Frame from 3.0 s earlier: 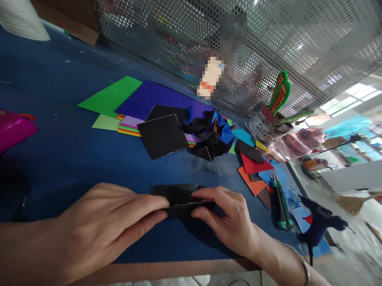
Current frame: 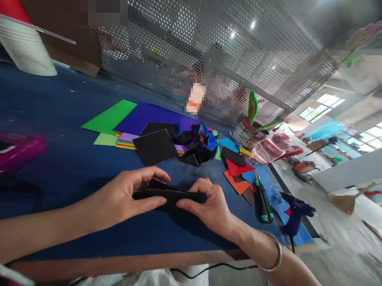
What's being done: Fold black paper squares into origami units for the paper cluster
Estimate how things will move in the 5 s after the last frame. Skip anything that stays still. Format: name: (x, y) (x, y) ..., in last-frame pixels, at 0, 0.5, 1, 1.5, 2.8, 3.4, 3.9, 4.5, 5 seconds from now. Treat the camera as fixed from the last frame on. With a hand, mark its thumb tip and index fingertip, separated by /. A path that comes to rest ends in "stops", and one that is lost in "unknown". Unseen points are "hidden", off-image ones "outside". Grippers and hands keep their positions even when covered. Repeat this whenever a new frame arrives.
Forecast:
creased black paper square: (170, 195) (170, 196) (171, 198) (170, 187) (168, 187) (171, 186) (180, 181) (156, 207) (158, 206)
left hand: (165, 198)/(168, 186) (167, 198)/(159, 201) (166, 195)/(154, 201) (165, 187)/(158, 189) (162, 191)/(166, 171) (163, 196)/(167, 174) (156, 192)/(167, 171) (164, 183)/(168, 177) (168, 189)/(166, 187)
right hand: (173, 203)/(186, 204) (172, 201)/(188, 205) (174, 197)/(186, 205) (178, 193)/(184, 187) (180, 188)/(185, 196) (176, 197)/(180, 201) (189, 189)/(189, 188) (183, 190)/(179, 192) (184, 188)/(181, 194)

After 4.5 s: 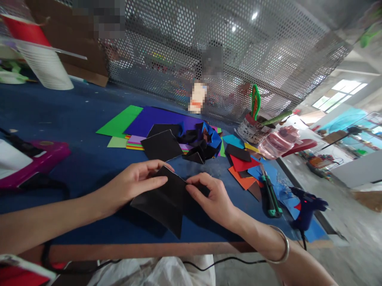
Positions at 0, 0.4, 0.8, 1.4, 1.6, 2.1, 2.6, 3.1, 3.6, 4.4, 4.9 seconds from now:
creased black paper square: (164, 200) (165, 200) (164, 199) (163, 200) (164, 200) (168, 201) (165, 206) (166, 205) (163, 209) (143, 258) (144, 260)
yellow and red handled scissors: hidden hidden hidden hidden hidden hidden hidden hidden (100, 123) (100, 123) (115, 139)
left hand: (169, 178)/(173, 173) (173, 184)/(172, 183) (172, 182)/(174, 177) (172, 172)/(169, 172) (170, 172)/(166, 173) (167, 173)/(164, 180) (170, 175)/(167, 184) (169, 174)/(167, 184) (172, 176)/(165, 184) (169, 214)/(163, 220) (167, 225)/(163, 222)
right hand: (188, 185)/(184, 187) (188, 184)/(186, 189) (190, 184)/(189, 188) (188, 186)/(186, 191) (190, 183)/(186, 188) (190, 182)/(190, 192) (190, 184)/(188, 194) (189, 184)/(188, 194) (197, 173)/(190, 182) (82, 160)/(85, 144) (94, 160)/(131, 161)

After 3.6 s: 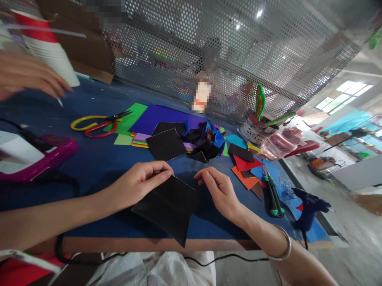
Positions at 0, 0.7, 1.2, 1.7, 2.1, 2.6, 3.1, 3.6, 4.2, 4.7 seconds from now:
creased black paper square: (169, 206) (152, 252) (152, 254) (156, 248) (159, 240) (173, 194) (180, 180) (167, 184) (164, 185) (164, 186)
yellow and red handled scissors: (107, 122) (107, 122) (123, 136) (132, 109) (138, 89) (212, 134) (217, 150) (204, 174) stops
left hand: (179, 174)/(171, 182) (176, 211)/(169, 216) (174, 221)/(169, 218) (174, 218)/(170, 217) (175, 210)/(172, 209) (181, 181)/(175, 177) (185, 169)/(180, 163) (171, 165)/(168, 165) (173, 168)/(174, 163) (175, 172)/(173, 164)
right hand: (202, 171)/(194, 181) (90, 156)/(93, 140) (103, 156)/(137, 158) unknown

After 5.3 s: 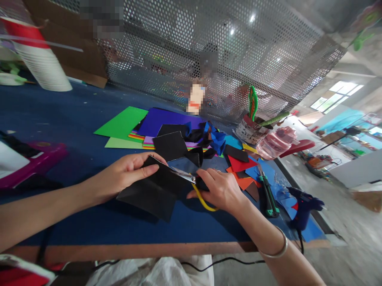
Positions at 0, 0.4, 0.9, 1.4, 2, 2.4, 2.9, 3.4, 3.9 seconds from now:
creased black paper square: (154, 190) (154, 189) (154, 193) (156, 196) (156, 196) (156, 197) (158, 201) stops
left hand: (163, 174)/(164, 168) (165, 174)/(165, 168) (163, 175)/(167, 171) (166, 181)/(169, 175) (166, 179)/(169, 176) (165, 181)/(169, 177) (166, 185)/(174, 180) (166, 183)/(175, 180) (165, 186)/(173, 181)
right hand: (186, 189)/(198, 178) (185, 190)/(198, 177) (183, 191)/(197, 179) (183, 192)/(196, 180) (186, 188)/(196, 179) (184, 189)/(196, 180) (176, 195)/(195, 183) (185, 187)/(196, 183) (186, 187)/(197, 185)

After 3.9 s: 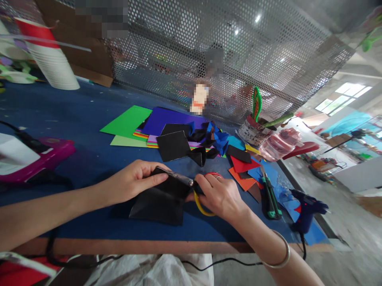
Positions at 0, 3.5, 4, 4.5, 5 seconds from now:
creased black paper square: (161, 199) (163, 205) (162, 207) stops
right hand: (189, 185)/(199, 185) (176, 194)/(197, 185) (182, 191)/(197, 187) (174, 199)/(195, 185) (182, 190)/(196, 188)

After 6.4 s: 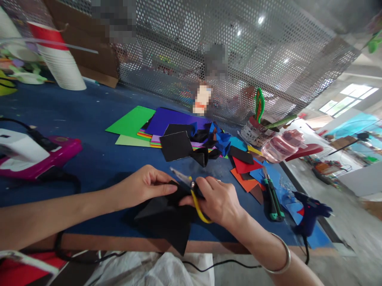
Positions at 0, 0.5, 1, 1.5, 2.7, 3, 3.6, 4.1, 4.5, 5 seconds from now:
creased black paper square: (168, 217) (168, 184) (164, 198) (166, 197) (163, 207) (173, 194) (186, 175) (188, 196) stops
yellow and red handled scissors: (193, 186) (204, 171) (198, 174) (201, 173) (191, 184) (198, 172) (214, 159) (212, 160) (214, 159) (226, 160)
flat black paper square: (177, 146) (177, 146) (177, 146) (177, 146) (177, 146) (177, 146) (177, 146) (179, 144) (175, 138) (192, 167)
left hand: (179, 193)/(182, 195) (173, 168)/(176, 167) (175, 178)/(177, 178) (173, 177)/(176, 180) (176, 184)/(184, 173) (175, 190)/(181, 174) (177, 178)/(176, 173) (174, 154)/(175, 135) (178, 138)/(171, 135) (194, 164)/(188, 150)
right hand: (179, 194)/(199, 189) (201, 177)/(209, 176) (199, 182)/(202, 176) (198, 183)/(204, 172) (186, 196)/(186, 172) (195, 181)/(195, 162) (206, 166)/(209, 156) (207, 168)/(207, 159) (209, 165)/(209, 157) (203, 177)/(214, 162)

